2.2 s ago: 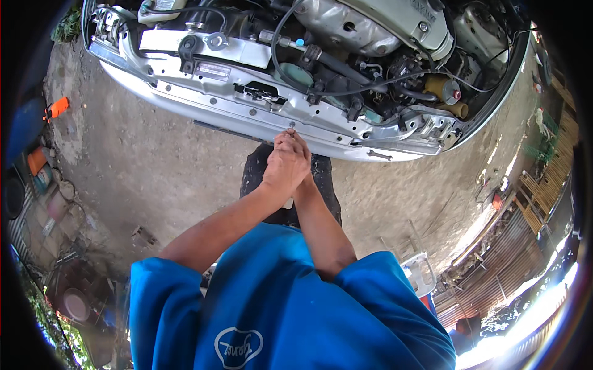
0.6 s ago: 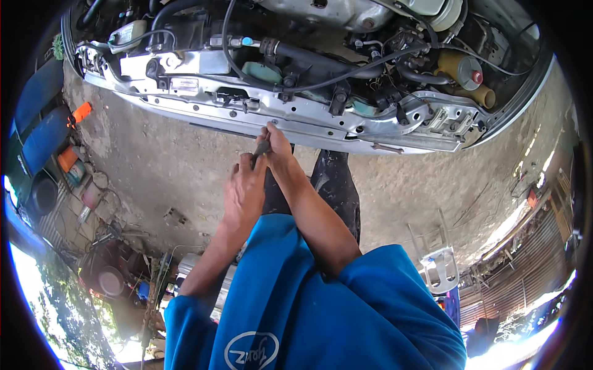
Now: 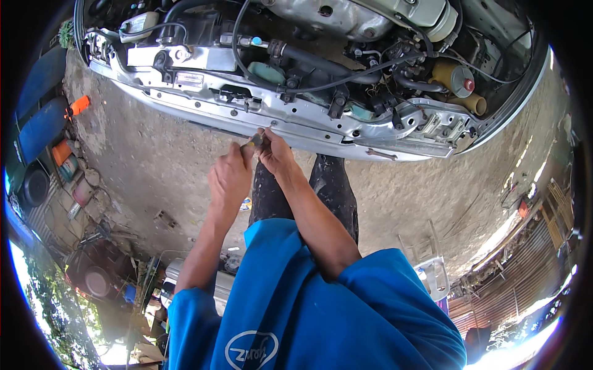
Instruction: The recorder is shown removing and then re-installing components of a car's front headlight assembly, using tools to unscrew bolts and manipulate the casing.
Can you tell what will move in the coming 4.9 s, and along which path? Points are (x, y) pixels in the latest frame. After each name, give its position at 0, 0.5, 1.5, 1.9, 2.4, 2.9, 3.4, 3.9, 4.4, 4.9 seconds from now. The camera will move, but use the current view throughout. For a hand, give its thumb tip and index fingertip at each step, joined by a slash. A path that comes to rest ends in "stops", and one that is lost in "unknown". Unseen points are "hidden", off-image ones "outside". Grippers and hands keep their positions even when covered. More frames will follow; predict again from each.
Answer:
black and yellow screwdriver: (254, 143) (266, 143) (260, 144) (262, 145) (261, 144) (196, 159) (184, 132) (190, 129) (184, 132) (184, 130)
round-head bumper screw: (273, 122) (273, 122) (273, 122) (273, 122) (273, 122) (269, 137) hidden hidden hidden hidden
left hand: (250, 159)/(240, 142) (277, 158)/(261, 150) (256, 162)/(251, 150) (258, 160)/(252, 150) (262, 154)/(247, 155) (199, 165)/(192, 164) (174, 142)/(168, 140) (174, 155)/(177, 138) (172, 153)/(173, 140) (170, 150)/(172, 136)
right hand: (267, 125)/(262, 129) (272, 124)/(267, 130) (266, 126)/(263, 132) (264, 125)/(262, 132) (280, 118)/(271, 128) (273, 129)/(268, 135) (199, 110)/(191, 118) (208, 109)/(197, 114) (201, 113)/(189, 120) (202, 111)/(191, 117)

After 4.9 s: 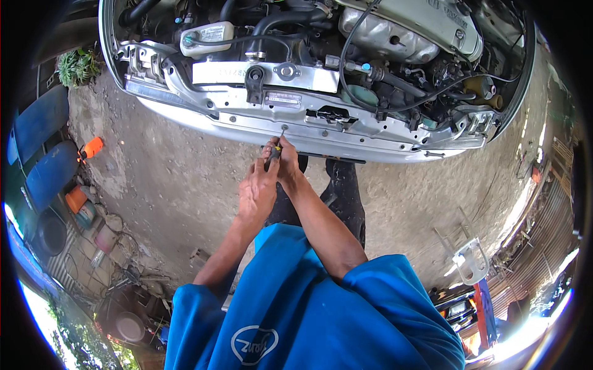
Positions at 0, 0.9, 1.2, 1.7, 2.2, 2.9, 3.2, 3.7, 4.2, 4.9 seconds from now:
black and yellow screwdriver: (275, 153) (282, 138) (269, 141) (249, 179) (244, 287) (215, 222) (270, 158) (275, 152) (278, 147) (275, 144)
left hand: (272, 174)/(275, 158) (281, 152)/(280, 142) (270, 144)/(264, 149) (252, 191)/(242, 193) (253, 297)/(250, 294) (225, 230)/(218, 226) (264, 177)/(258, 162) (274, 169)/(269, 157) (282, 163)/(281, 144) (275, 162)/(273, 151)
right hand: (282, 134)/(273, 141) (278, 131)/(275, 139) (274, 130)/(271, 138) (357, 200)/(354, 205) (389, 275)/(386, 279) (375, 224)/(375, 230) (285, 142)/(275, 149) (282, 137)/(274, 146) (280, 134)/(276, 141) (277, 132)/(278, 140)

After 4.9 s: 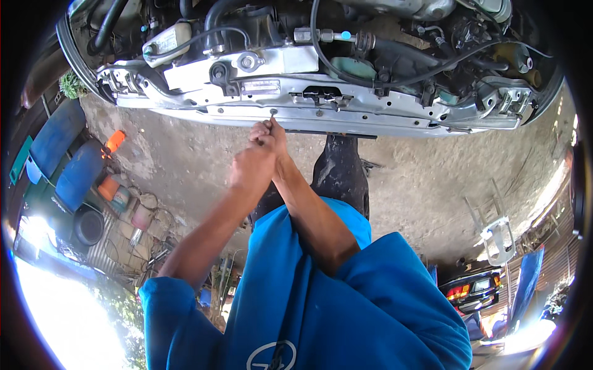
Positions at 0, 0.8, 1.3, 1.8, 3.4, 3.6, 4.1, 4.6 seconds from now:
black and yellow screwdriver: (264, 132) (263, 129) (269, 144) (269, 145) (265, 151) (266, 146) (255, 143) (263, 143)
left hand: (263, 154)/(260, 143) (266, 147)/(260, 136) (269, 146)/(266, 144) (270, 158)/(259, 140) (266, 161)/(252, 149) (267, 161)/(258, 157) (250, 154)/(241, 154) (260, 161)/(252, 151)

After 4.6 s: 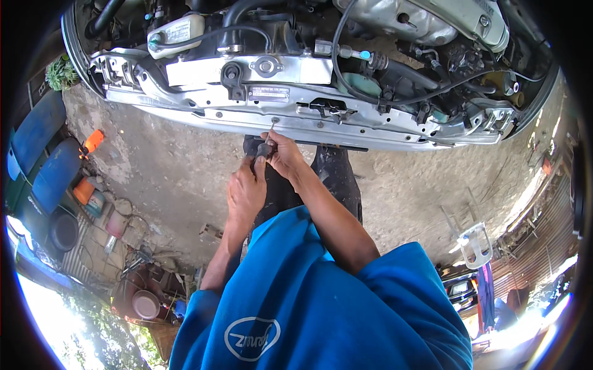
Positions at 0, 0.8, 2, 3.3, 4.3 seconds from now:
black and yellow screwdriver: (264, 150) (269, 147) (204, 146) (204, 139) (211, 131)
left hand: (262, 168)/(254, 158) (269, 167)/(258, 159) (208, 162)/(200, 153) (208, 158)/(202, 150) (205, 150)/(203, 136)
right hand: (269, 126)/(269, 135) (280, 116)/(271, 128) (286, 116)/(293, 124) (280, 123)/(285, 122) (221, 118)/(212, 130)

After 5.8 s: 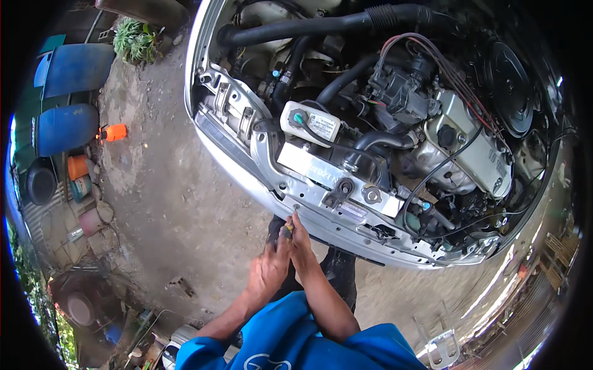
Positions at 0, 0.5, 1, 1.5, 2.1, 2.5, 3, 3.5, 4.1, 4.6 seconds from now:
black and yellow screwdriver: (285, 232) (287, 229) (280, 227) (280, 229) (272, 226) (280, 227) (279, 230) (241, 244) (247, 263) (244, 260)
left hand: (285, 255)/(284, 240) (282, 251)/(279, 237) (277, 248)/(275, 233) (283, 249)/(274, 230) (273, 242)/(271, 229) (282, 241)/(277, 229) (275, 240)/(270, 229) (237, 248)/(238, 244) (241, 270)/(242, 265) (238, 268)/(240, 263)
right hand: (294, 212)/(286, 217) (296, 206)/(290, 214) (297, 205)/(290, 212) (295, 204)/(286, 211) (294, 201)/(282, 205) (297, 198)/(292, 204) (299, 199)/(301, 205) (293, 203)/(303, 208) (292, 203)/(298, 199) (291, 205)/(295, 205)

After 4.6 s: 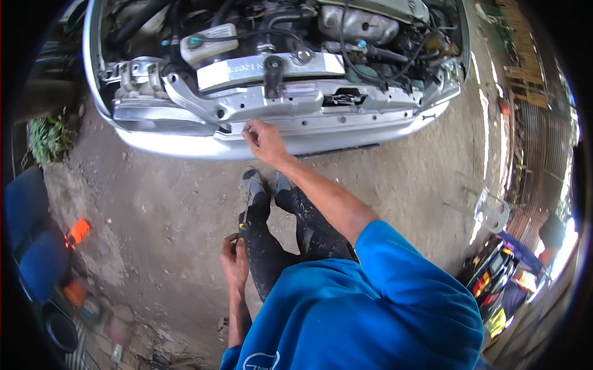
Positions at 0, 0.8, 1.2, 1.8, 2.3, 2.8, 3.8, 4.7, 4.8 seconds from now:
black and yellow screwdriver: (242, 229) (288, 173) (285, 162) (286, 170) (286, 170) hidden hidden hidden hidden
dark metal locking pliers: hidden (361, 214) (361, 214) (361, 214) (356, 212) (376, 214) (344, 212) (337, 173) (338, 175)
left hand: (241, 241)/(240, 236) (286, 178)/(281, 176) (283, 167)/(279, 162) (276, 167)/(275, 160) (285, 165)/(284, 160) (335, 191)/(337, 182) (309, 216)/(308, 211) (307, 180)/(304, 175) (306, 181)/(304, 175)
right hand: (247, 134)/(252, 133) (340, 171)/(337, 170) (328, 160)/(326, 157) (356, 197)/(358, 194) (351, 205)/(357, 218) (366, 221)/(375, 213) (351, 212)/(347, 190) (326, 163)/(314, 152) (326, 164)/(313, 153)

